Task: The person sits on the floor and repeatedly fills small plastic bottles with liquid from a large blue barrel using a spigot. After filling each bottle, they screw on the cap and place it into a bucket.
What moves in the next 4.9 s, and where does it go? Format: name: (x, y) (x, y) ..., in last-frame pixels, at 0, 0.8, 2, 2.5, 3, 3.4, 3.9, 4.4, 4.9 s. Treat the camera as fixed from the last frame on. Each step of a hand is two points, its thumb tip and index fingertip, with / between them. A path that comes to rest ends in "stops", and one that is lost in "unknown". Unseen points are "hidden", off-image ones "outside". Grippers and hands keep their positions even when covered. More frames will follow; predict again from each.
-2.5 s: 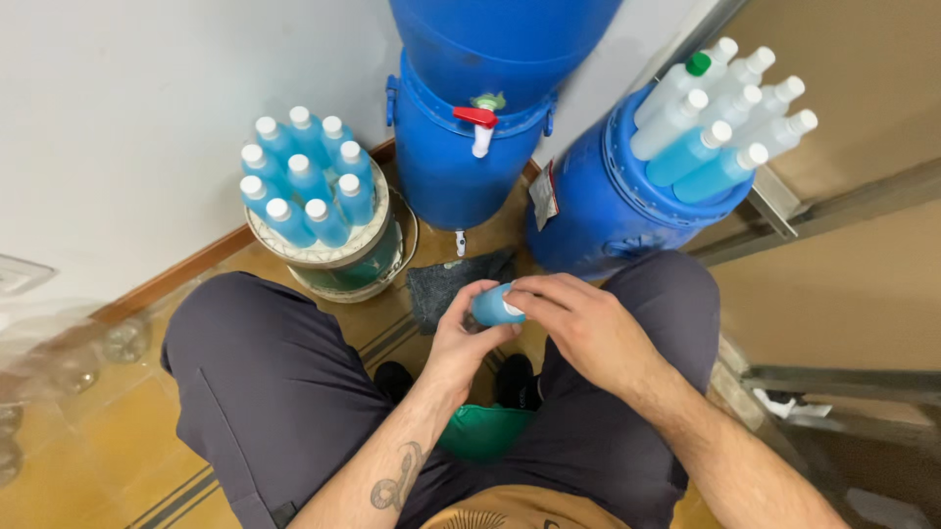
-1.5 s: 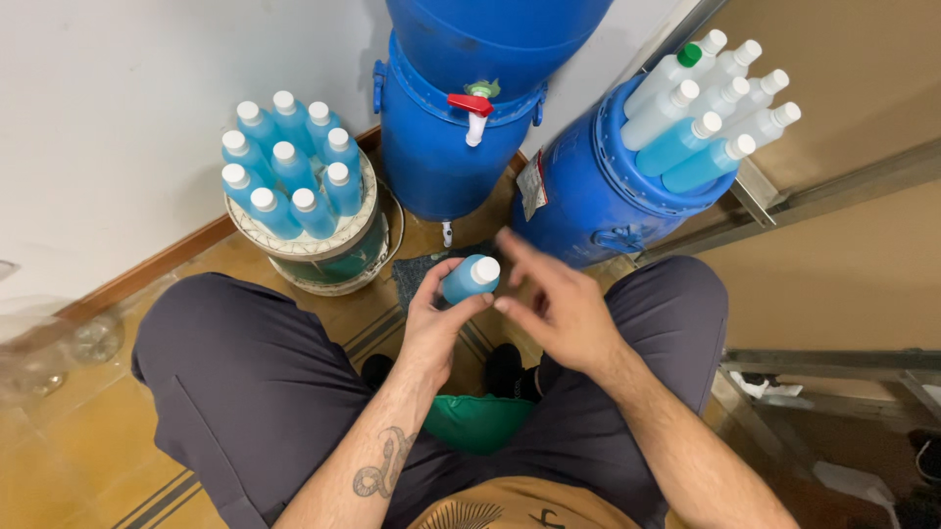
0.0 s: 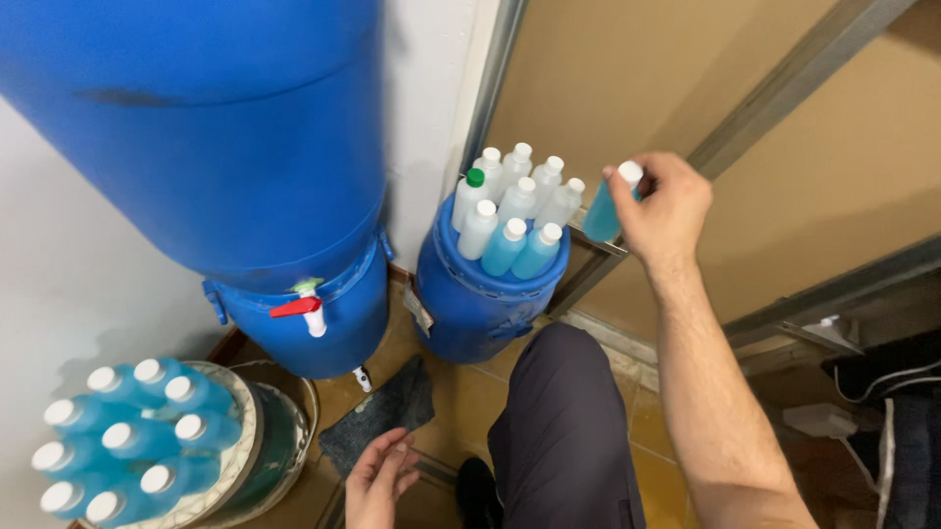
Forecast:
small plastic bottle: (607, 209) (563, 229) stops
small plastic bottle: (560, 207) (560, 204) (382, 450) (378, 437) (381, 438) (387, 452) (327, 383) (322, 352) (327, 349)
red spigot handle: (296, 307) (296, 307) (296, 307) (296, 307) (296, 307) (296, 307) (296, 307) (298, 302) (314, 302)
white bottle cap: (629, 173) (572, 216) stops
white bottle cap: (575, 187) (574, 189) (377, 436) (370, 423) (371, 430) (378, 439) (361, 322) (368, 318) (374, 313)
left hand: (401, 443)/(405, 429) (395, 448)/(398, 437) (412, 449)/(383, 432) (404, 442)/(375, 427) (404, 440)/(381, 426) (422, 450)/(396, 437) (349, 402)/(320, 383) (347, 353)/(320, 338) (353, 351)/(322, 333)
right hand: (608, 171)/(621, 176) (576, 183)/(582, 182) (366, 457)/(374, 436) (389, 419)/(360, 399) (360, 465)/(331, 414) (341, 459)/(319, 451) (324, 319)/(323, 316) (249, 307)/(285, 312) (305, 332)/(306, 307)

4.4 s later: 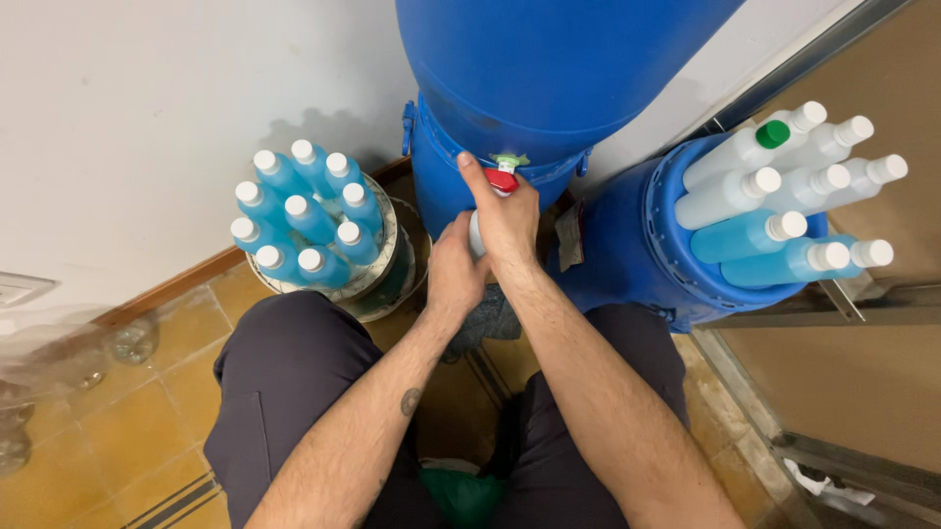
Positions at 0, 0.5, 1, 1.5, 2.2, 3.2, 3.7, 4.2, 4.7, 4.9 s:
white bottle cap: (550, 232) (559, 231) (568, 231) hidden hidden hidden (550, 220) (555, 216) (547, 218) (545, 217)
left hand: (502, 250)/(485, 222) (506, 251)/(487, 218) (517, 246)/(491, 209) (517, 244)/(492, 207) (505, 247)/(488, 211) (503, 253)/(498, 210) (471, 233)/(488, 208) (472, 209)/(480, 210) stops
right hand: (452, 158)/(473, 181) (479, 209)/(489, 185) (575, 177)/(541, 189) (569, 213)/(546, 215) (535, 207)/(523, 193) (542, 218)/(524, 203) (515, 211)/(516, 190) (512, 206)/(513, 172) (500, 213)/(507, 164) (502, 213)/(506, 161)

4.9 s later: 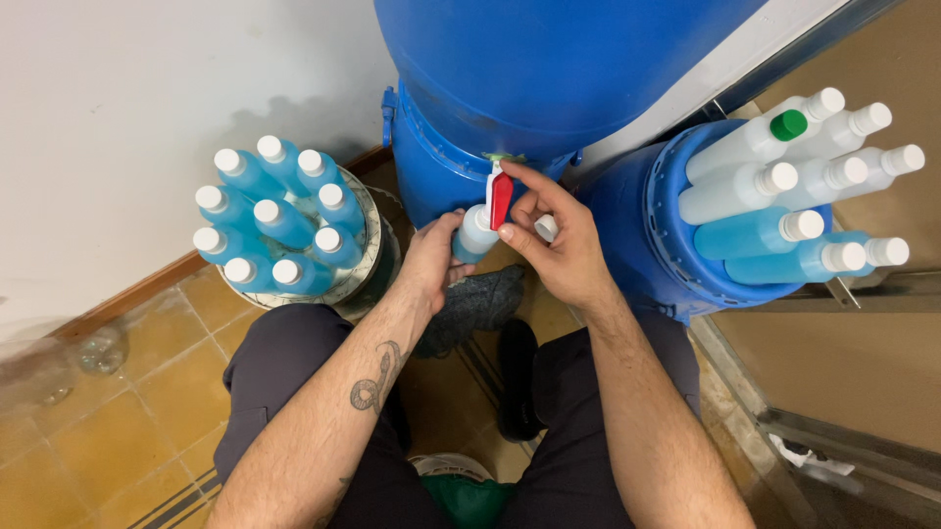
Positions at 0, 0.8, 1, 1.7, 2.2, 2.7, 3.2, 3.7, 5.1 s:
small plastic bottle: (473, 237) (473, 234) (473, 233) (476, 232) (473, 231) (476, 232) (478, 221) (473, 218) (481, 332)
red spigot handle: (500, 200) (500, 200) (500, 200) (500, 200) (500, 200) (500, 200) (496, 198) (485, 187) (486, 190)
white bottle cap: (545, 226) (538, 230) (539, 230) (546, 224) (551, 219) (542, 222) (539, 219) hidden (490, 347)
left hand: (465, 210)/(462, 217) (465, 205)/(463, 210) (464, 204)/(461, 209) (464, 204)/(462, 210) (464, 203)/(463, 208) (462, 216)/(476, 206) (521, 236)/(492, 200) (502, 232)/(479, 203) (506, 349)/(492, 303)
right hand: (497, 222)/(501, 165) (500, 226)/(494, 160) (501, 225)/(493, 161) (569, 182)/(553, 180) (498, 223)/(506, 171) (492, 224)/(490, 164) (477, 219)/(491, 168) (459, 192)/(507, 183) (488, 339)/(481, 329)

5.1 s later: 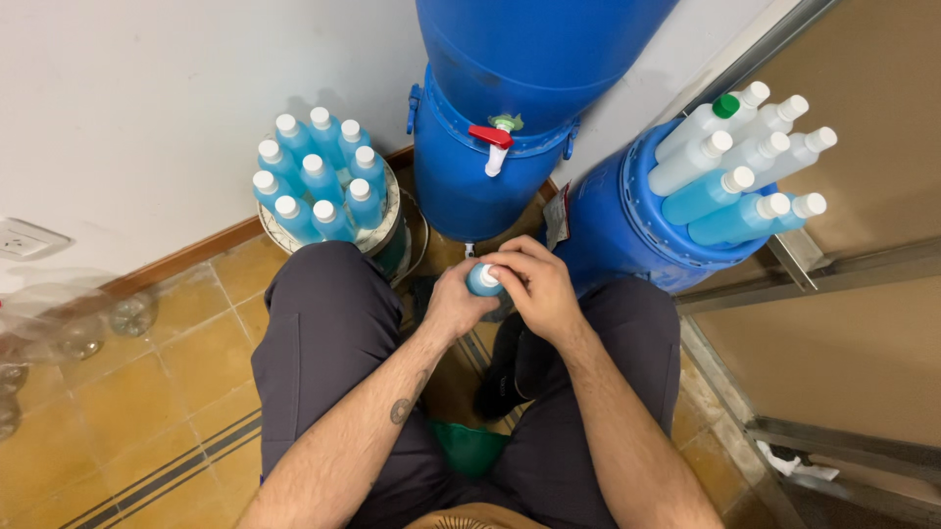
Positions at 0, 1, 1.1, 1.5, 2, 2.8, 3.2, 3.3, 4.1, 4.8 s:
small plastic bottle: (482, 281) (476, 271) (475, 270) (478, 272) (493, 265) (874, 165) (797, 184) stops
small plastic bottle: (794, 154) (794, 154) (794, 154) (794, 154) (794, 154) (794, 154) (794, 154) (794, 154) (527, 262) (490, 265)
white bottle cap: (490, 275) (483, 264) (482, 263) (484, 265) (507, 259) (931, 143) (829, 172) (829, 173) (834, 180) (834, 180)
white bottle cap: (823, 138) (823, 138) (823, 138) (823, 138) (823, 138) (823, 138) (823, 138) (823, 138) (532, 257) (499, 256)
left hand: (503, 303)/(493, 265) (496, 291)/(482, 257) (496, 292)/(483, 258) (501, 292)/(494, 259) (495, 285)/(496, 248) (508, 290)/(516, 275) (499, 299)/(501, 279) (498, 301)/(499, 279) (533, 294)/(511, 223) (505, 288)/(497, 262)
right hand: (488, 267)/(483, 259) (498, 249)/(508, 272) (502, 252)/(489, 253) (478, 277)/(474, 252) (485, 268)/(495, 246) (895, 136)/(901, 164) (795, 163)/(821, 189) (792, 158)/(827, 175) (517, 255)/(553, 256) (488, 262)/(490, 244)

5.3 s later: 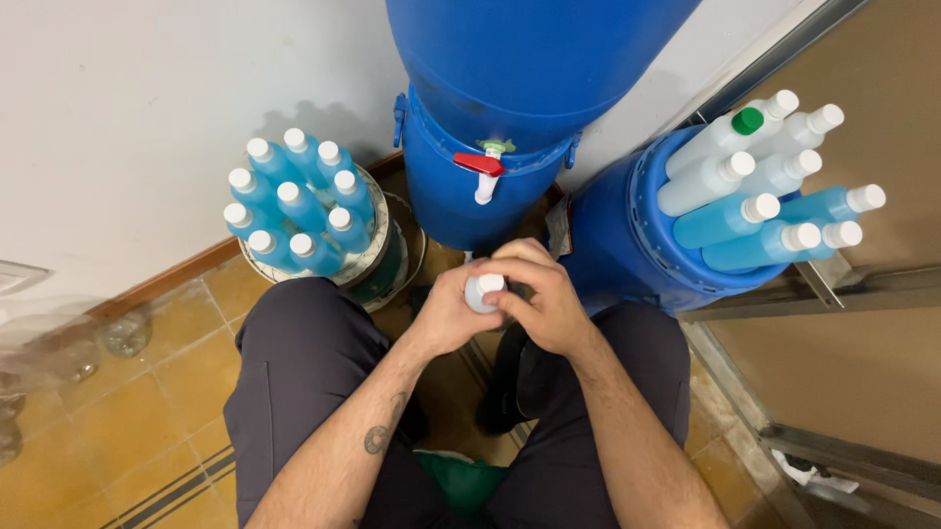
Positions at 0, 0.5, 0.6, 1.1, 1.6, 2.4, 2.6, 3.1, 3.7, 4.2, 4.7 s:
small plastic bottle: (481, 294) (473, 270) (477, 276) (495, 288) (471, 236) (483, 226) stops
red spigot handle: (478, 163) (478, 163) (478, 163) (478, 163) (478, 163) (478, 163) (485, 174) (493, 179) stops
white bottle cap: (491, 284) (479, 257) (485, 264) (516, 260) (488, 279) hidden hidden hidden (489, 281) (490, 285) (492, 288)
left hand: (511, 311)/(504, 283) (502, 287)/(490, 257) (507, 290)/(494, 258) (527, 308)/(515, 276) (498, 245)/(473, 220) (481, 180)/(464, 148) (492, 177)/(458, 168) (512, 182)/(483, 216) (493, 205)/(479, 220) (450, 263)/(463, 274) (454, 239)/(460, 236)
right hand: (478, 294)/(477, 269) (546, 268)/(486, 225) (533, 277)/(472, 224) (487, 246)/(474, 228) (461, 286)/(463, 269) (460, 271)/(464, 255) (462, 271)/(467, 255) (462, 270)/(467, 258) (469, 266)/(471, 256) (467, 272)/(470, 259) (474, 276)/(470, 261)

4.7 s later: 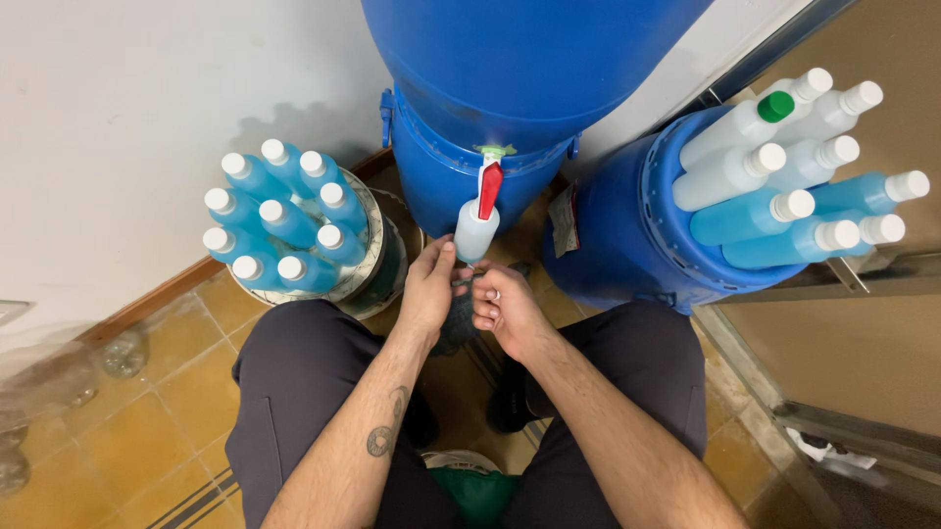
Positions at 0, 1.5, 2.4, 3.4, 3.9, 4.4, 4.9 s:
white bottle cap: (493, 294) (512, 276) (511, 272) (510, 276) hidden hidden hidden
right hand: (473, 282)/(468, 265) (502, 264)/(490, 247) (508, 258)/(492, 249) (505, 258)/(487, 254) (515, 245)/(497, 245) (531, 226)/(521, 219) (486, 212)/(469, 177)

